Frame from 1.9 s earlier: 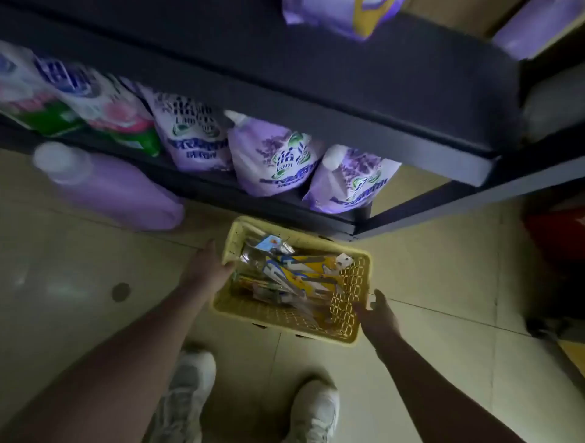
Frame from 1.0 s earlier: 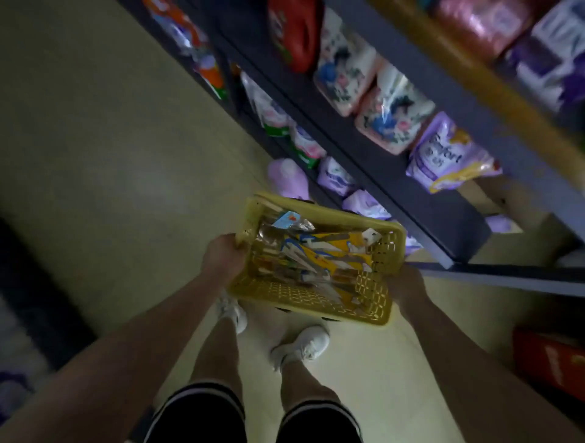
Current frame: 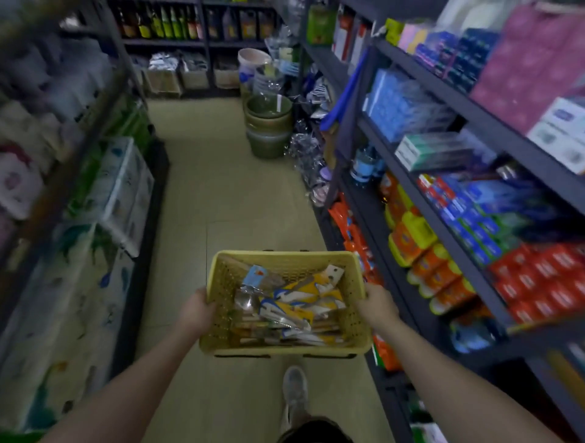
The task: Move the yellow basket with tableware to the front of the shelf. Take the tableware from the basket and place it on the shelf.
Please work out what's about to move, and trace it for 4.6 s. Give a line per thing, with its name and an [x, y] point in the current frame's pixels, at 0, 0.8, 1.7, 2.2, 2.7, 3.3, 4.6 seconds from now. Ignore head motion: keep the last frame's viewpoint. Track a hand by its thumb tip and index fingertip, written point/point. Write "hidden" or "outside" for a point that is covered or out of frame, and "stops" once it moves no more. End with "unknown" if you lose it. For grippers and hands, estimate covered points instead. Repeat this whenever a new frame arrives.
yellow plastic basket: [286, 304] [232, 120] [222, 58] [251, 59] [269, 92] [269, 104] [269, 104]
bunch of yellow-carded spoon packs: [300, 298] [300, 298] [300, 298] [300, 298] [300, 298] [272, 98] [268, 80]
left hand: [217, 302]/[218, 298] [193, 108]/[193, 110] [200, 42]/[200, 46] [238, 39]/[240, 41] [265, 74]/[266, 75] [269, 85]/[275, 87] [268, 78]/[273, 83]
right hand: [346, 294]/[355, 307] [264, 107]/[265, 110] [243, 53]/[242, 54] [263, 60]/[262, 62] [273, 93]/[273, 95] [268, 104]/[278, 106] [261, 78]/[268, 81]

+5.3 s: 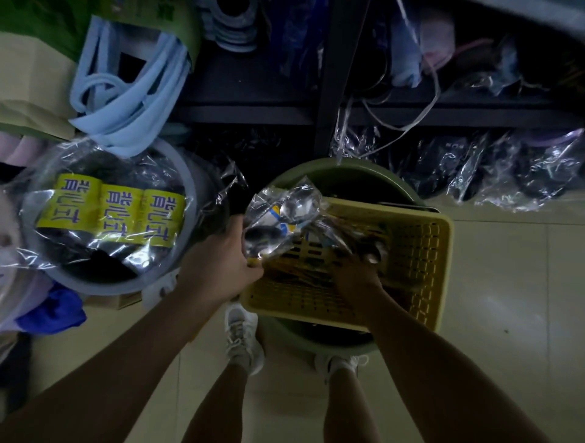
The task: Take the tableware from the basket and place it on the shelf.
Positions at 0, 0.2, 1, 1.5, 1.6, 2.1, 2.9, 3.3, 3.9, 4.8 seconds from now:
bunch of yellow-carded spoon packs: [233, 260] [232, 265] [123, 380] hidden hidden hidden hidden hidden hidden hidden
left hand: [263, 254]/[245, 204] [262, 263]/[242, 220] [259, 293]/[235, 209] unknown
right hand: [340, 272]/[331, 250] [334, 271]/[328, 251] [424, 263]/[410, 247] unknown

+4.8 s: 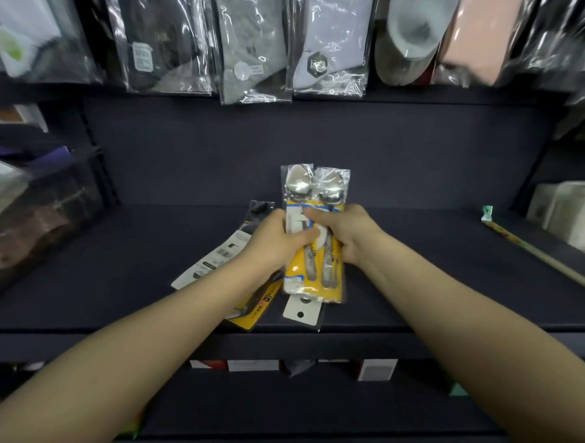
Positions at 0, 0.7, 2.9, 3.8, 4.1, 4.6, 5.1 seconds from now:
bunch of yellow-carded spoon packs: [314, 236] [274, 255] hidden hidden hidden hidden hidden
left hand: [320, 227]/[314, 226] [262, 289]/[264, 246] outside outside outside outside outside
right hand: [302, 214]/[305, 218] [309, 251]/[327, 241] outside outside outside outside outside

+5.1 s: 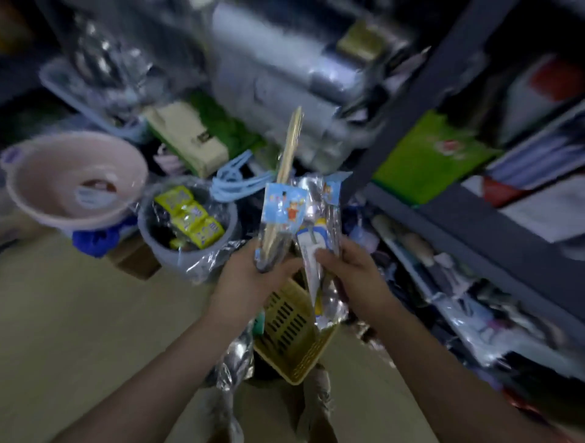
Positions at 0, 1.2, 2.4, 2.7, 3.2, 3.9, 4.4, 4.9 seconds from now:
chopstick pack with green tag: [283, 183] hidden outside outside stops
clear spoon pack with blue label: [327, 247] outside outside stops
clear spoon pack with blue label: [256, 283] hidden hidden hidden outside outside stops
left hand: [297, 262]/[288, 262] outside outside unknown
right hand: [315, 252]/[311, 255] outside unknown

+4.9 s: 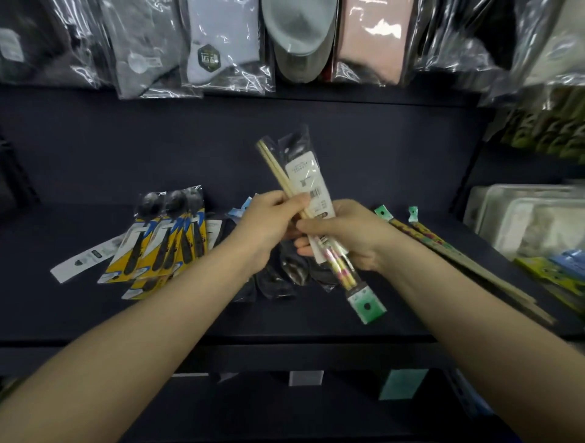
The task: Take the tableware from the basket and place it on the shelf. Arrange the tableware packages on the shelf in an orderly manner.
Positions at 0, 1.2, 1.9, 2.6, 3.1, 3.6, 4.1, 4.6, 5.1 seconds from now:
chopstick pack with green tag: [318, 230] [392, 213] [449, 258] hidden hidden hidden hidden hidden hidden
white-carded utensil pack: [309, 194] [212, 259] stops
left hand: [308, 196]/[312, 207] [342, 221]/[347, 229] [293, 288]/[290, 281] outside outside outside outside outside outside
right hand: [295, 223]/[288, 222] [394, 224]/[398, 244] [370, 250]/[363, 247] outside outside outside outside outside outside

